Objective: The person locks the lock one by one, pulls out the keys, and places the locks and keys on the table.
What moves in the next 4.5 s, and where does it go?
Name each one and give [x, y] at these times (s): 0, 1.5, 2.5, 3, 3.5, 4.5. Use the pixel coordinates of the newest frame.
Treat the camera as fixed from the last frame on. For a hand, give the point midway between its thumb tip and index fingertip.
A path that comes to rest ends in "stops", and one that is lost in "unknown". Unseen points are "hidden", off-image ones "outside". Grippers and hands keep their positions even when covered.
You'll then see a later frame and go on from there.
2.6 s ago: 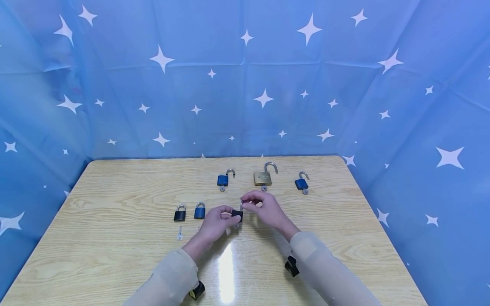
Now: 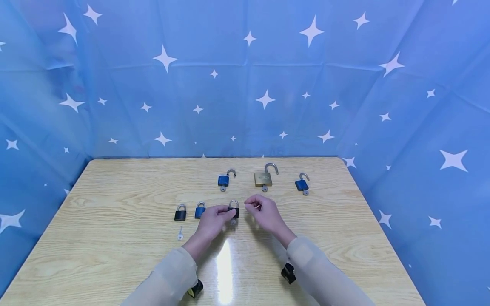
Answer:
small black padlock: [234, 212] [234, 209] [229, 205] [223, 204] [219, 208] [221, 211]
small silver key: [234, 223] [232, 219] [231, 224] [228, 229] stops
left hand: [241, 211] [239, 207] [236, 204] [229, 202] [225, 209] [224, 212]
right hand: [251, 205] [240, 218] [237, 227] [234, 232] [233, 235] [233, 236]

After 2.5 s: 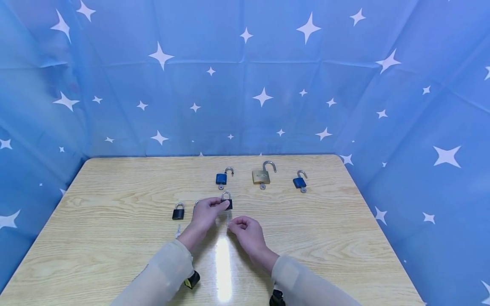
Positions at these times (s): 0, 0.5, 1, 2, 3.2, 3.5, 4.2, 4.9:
small black padlock: [227, 203] [221, 202] [217, 206] [219, 209] stops
small silver key: [229, 222] [226, 227] [223, 229] [223, 230] [218, 227] stops
left hand: [234, 203] [227, 201] [223, 207] [222, 210] [205, 198] stops
right hand: [235, 225] [232, 230] stops

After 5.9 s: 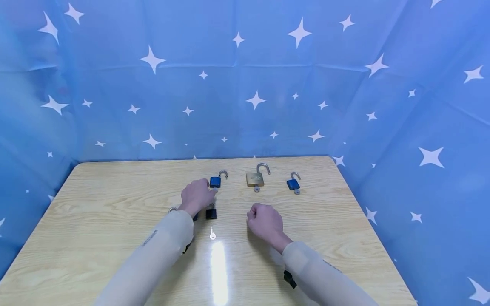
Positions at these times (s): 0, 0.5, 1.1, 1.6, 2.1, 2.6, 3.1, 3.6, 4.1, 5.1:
blue padlock: [215, 182] [216, 181] [216, 184] [217, 187] [216, 184] [226, 192] [232, 206] [231, 211] stops
small silver key: [215, 190] hidden hidden hidden [217, 194] [226, 203] [233, 218] [232, 222] stops
left hand: [218, 190] [220, 186] [222, 189] [223, 192] [220, 188] [231, 194] [237, 207] [237, 212] stops
right hand: [257, 217] [266, 217] [266, 218] [264, 218] [263, 217] [262, 208] [259, 193] [249, 192] [246, 194] [236, 196]

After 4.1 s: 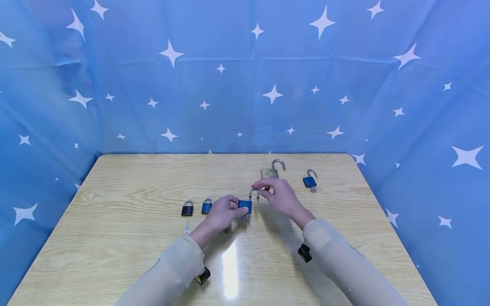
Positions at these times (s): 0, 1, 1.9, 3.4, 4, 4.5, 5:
right hand: [261, 190] [250, 192] [254, 193] [263, 211] [254, 218] [253, 218] [255, 224]

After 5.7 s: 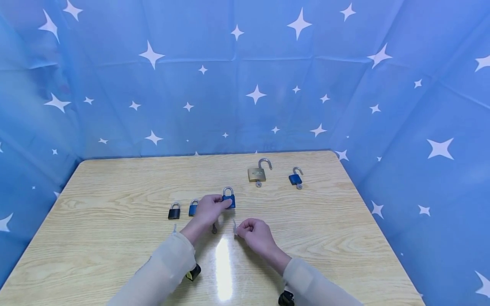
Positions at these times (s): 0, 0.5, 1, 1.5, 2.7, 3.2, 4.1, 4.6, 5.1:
left hand: [232, 204] [233, 207] [236, 207] [235, 206] [218, 197] [215, 200] [217, 205] [220, 207] [225, 208]
right hand: [243, 232] [245, 233] [248, 232] [248, 233] [240, 230] [240, 230] [245, 228] [261, 206] [266, 179]

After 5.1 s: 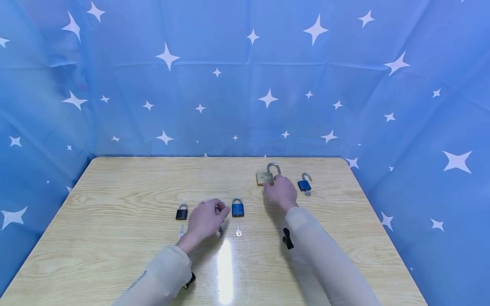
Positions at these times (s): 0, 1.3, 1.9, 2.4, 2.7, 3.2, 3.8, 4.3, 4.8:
large brass padlock with key: [265, 178] [262, 180] [258, 187] [245, 200] [244, 203] [244, 203] [243, 202] [242, 206] [243, 209]
left hand: [233, 211] [235, 213] [232, 199] [251, 180] [260, 178] [266, 179] [260, 181] [252, 180] [249, 183]
right hand: [275, 183] [268, 182] [264, 187] [248, 201] [247, 206] [249, 206] [244, 205] [245, 207] [247, 209]

